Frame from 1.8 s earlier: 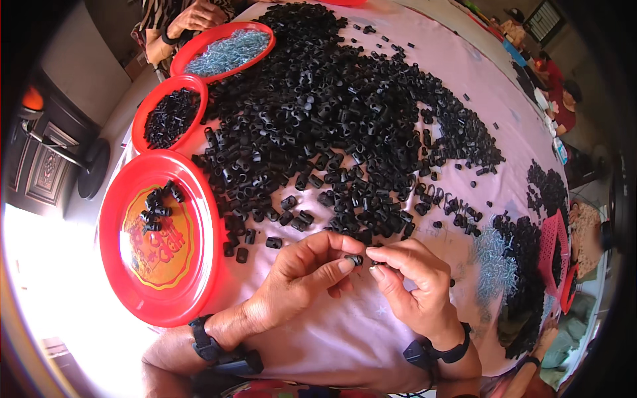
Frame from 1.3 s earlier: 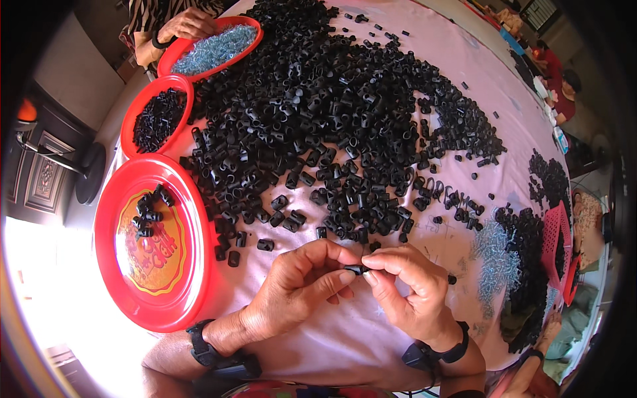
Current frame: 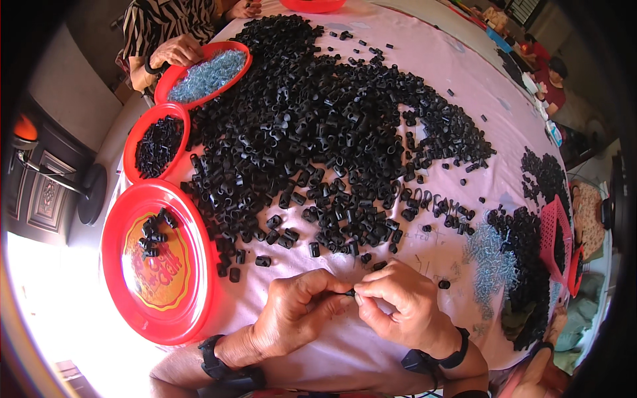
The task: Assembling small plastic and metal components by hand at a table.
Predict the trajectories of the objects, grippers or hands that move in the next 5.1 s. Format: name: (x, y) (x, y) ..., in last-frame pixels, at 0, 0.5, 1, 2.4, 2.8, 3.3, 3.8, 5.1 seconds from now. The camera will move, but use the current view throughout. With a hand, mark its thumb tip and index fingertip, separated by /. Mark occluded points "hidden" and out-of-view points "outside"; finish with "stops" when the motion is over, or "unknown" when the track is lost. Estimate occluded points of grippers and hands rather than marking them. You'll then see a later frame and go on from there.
left hand: (344, 301)/(345, 291) (348, 297)/(345, 285) (343, 287)/(352, 277) (347, 293)/(364, 290) (347, 292)/(363, 298) (345, 294)/(360, 288) (351, 293)/(365, 296) (304, 281)/(318, 270)
right hand: (361, 297)/(360, 288) (360, 294)/(360, 283) (355, 297)/(356, 271) (350, 300)/(356, 267) (350, 299)/(354, 270) (349, 300)/(354, 263) (352, 300)/(354, 271) (443, 245)/(442, 243)

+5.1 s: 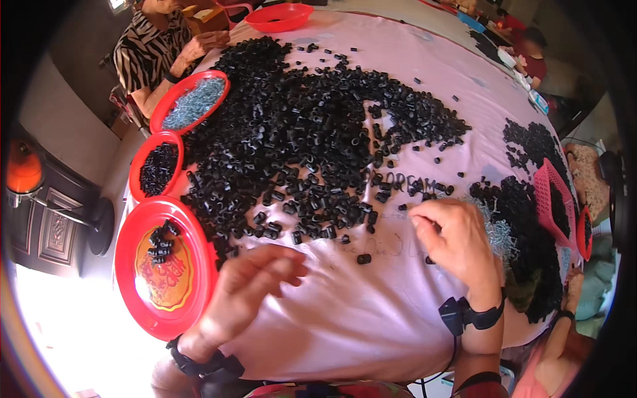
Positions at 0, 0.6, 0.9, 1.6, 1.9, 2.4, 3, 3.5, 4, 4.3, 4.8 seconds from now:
black plastic cap: hidden hidden hidden hidden (333, 249) (327, 261) (341, 274) (339, 268) (325, 252) (307, 232) (339, 268)
small metal spring: hidden hidden hidden hidden hidden (358, 260) (346, 269) (342, 265) hidden hidden hidden
small black plastic insert: hidden hidden hidden hidden hidden hidden hidden hidden hidden (354, 256) (343, 263)
left hand: (285, 264)/(301, 256) (309, 280)/(323, 255) (310, 301)/(316, 274) (314, 265)/(323, 240) (327, 259)/(332, 238) (329, 271)/(328, 254) (337, 282)/(347, 258) (335, 278)/(341, 258) (323, 260)/(330, 238) (304, 245)/(308, 219) (334, 276)/(340, 257)
right hand: (419, 220)/(419, 219) (428, 236)/(432, 233) (412, 222)/(407, 216) (374, 243)/(376, 240) (373, 248)/(370, 243) (365, 260)/(364, 255) (360, 273)/(348, 259) (361, 270)/(346, 258) (357, 268)/(341, 255) (362, 257)/(351, 247) (356, 265)/(344, 249)

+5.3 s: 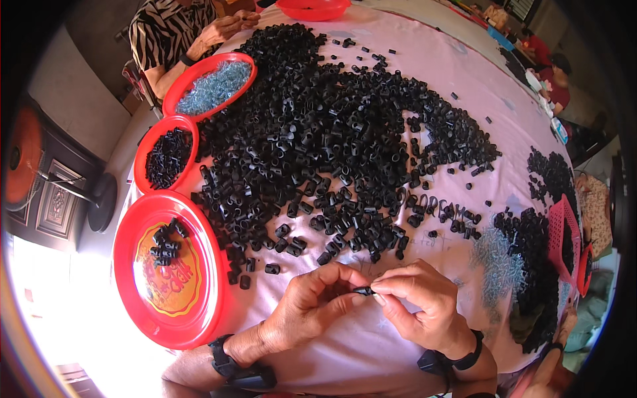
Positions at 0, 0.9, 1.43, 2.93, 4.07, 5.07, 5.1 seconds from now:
black plastic cap: (361, 291) (365, 302) (365, 305) (373, 300) (376, 300) hidden hidden
left hand: (357, 299)/(364, 281) (359, 311)/(361, 297) (353, 310)/(357, 298) (363, 301)/(376, 307) (376, 306)/(386, 300) (328, 274)/(328, 253) (339, 275)/(335, 246)
right hand: (381, 293)/(376, 283) (377, 306)/(379, 300) (377, 306)/(378, 303) (367, 304)/(369, 278) (372, 306)/(367, 282) (438, 263)/(440, 260) (442, 259)/(444, 255)

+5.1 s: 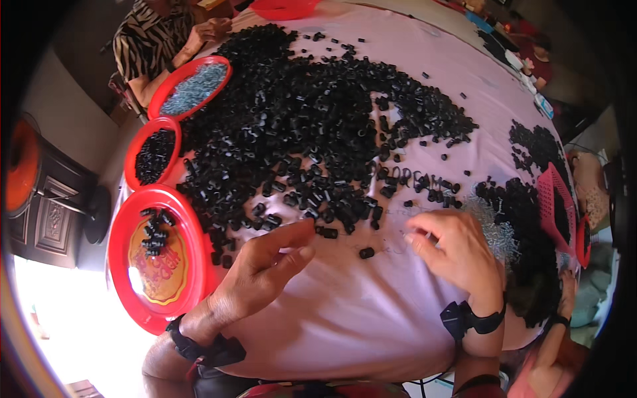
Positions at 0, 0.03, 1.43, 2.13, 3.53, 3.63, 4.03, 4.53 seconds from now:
black plastic cap: hidden hidden hidden (317, 241) (348, 274) stops
left hand: (307, 247)/(309, 230) (318, 246)/(315, 223) (310, 261)/(320, 235) (312, 254)/(319, 235) (345, 287)/(346, 261) (346, 286)/(348, 262) (348, 287)/(349, 264) (348, 287)/(353, 268)
right hand: (420, 234)/(423, 231) (425, 229)/(427, 226) (428, 243)/(429, 238) (375, 259)/(372, 251) (366, 278)/(350, 261) (368, 272)/(352, 252) (364, 273)/(348, 260) (364, 276)/(354, 264)

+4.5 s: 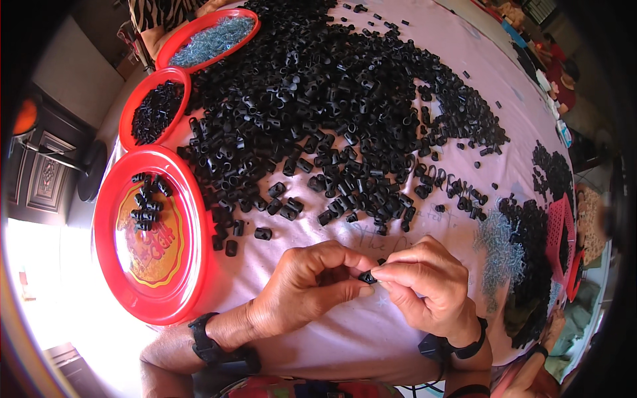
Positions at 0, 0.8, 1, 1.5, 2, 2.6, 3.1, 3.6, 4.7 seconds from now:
black plastic cap: (367, 278) (351, 256) (357, 260) (361, 266) (361, 266) (362, 267) (363, 269) (365, 280) (372, 274)
left hand: (362, 289)/(369, 268) (350, 272)/(355, 247) (353, 274)/(364, 247) (359, 277)/(368, 255) (358, 278)/(366, 255) (356, 277)/(364, 257) (358, 278)/(364, 260) (352, 287)/(359, 274) (370, 277)/(376, 272)
right hand: (383, 281)/(379, 269) (396, 252)/(382, 232) (395, 252)/(385, 236) (384, 277)/(378, 260) (381, 274)/(376, 259) (382, 270)/(378, 254) (381, 270)/(376, 255) (378, 283)/(378, 275) (363, 289)/(370, 247)

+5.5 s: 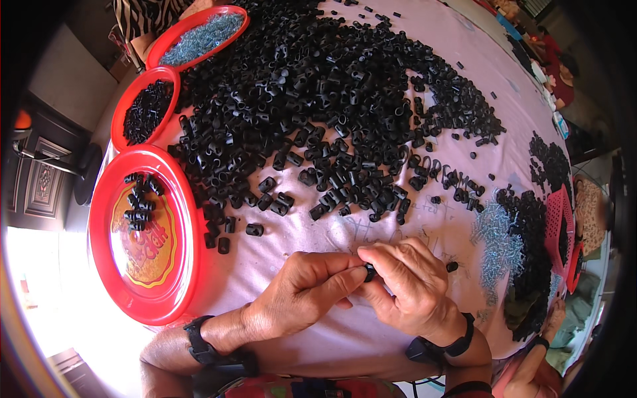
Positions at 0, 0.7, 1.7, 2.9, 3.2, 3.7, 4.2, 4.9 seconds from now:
black plastic cap: hidden hidden hidden hidden hidden (321, 236) (353, 274) (362, 287)
left hand: (360, 273)/(372, 276) (356, 268)/(373, 272) (131, 203)/(161, 193) (307, 255)/(320, 226) (310, 238)/(330, 208) (316, 241)/(327, 220) (347, 286)/(353, 263) (354, 297)/(368, 277)
right hand: (366, 276)/(370, 244) (363, 278)/(367, 246) (423, 227)/(421, 212) (416, 239)/(416, 235) (412, 244)/(414, 241) (396, 259)/(395, 253) (382, 282)/(374, 264) (382, 284)/(366, 273)

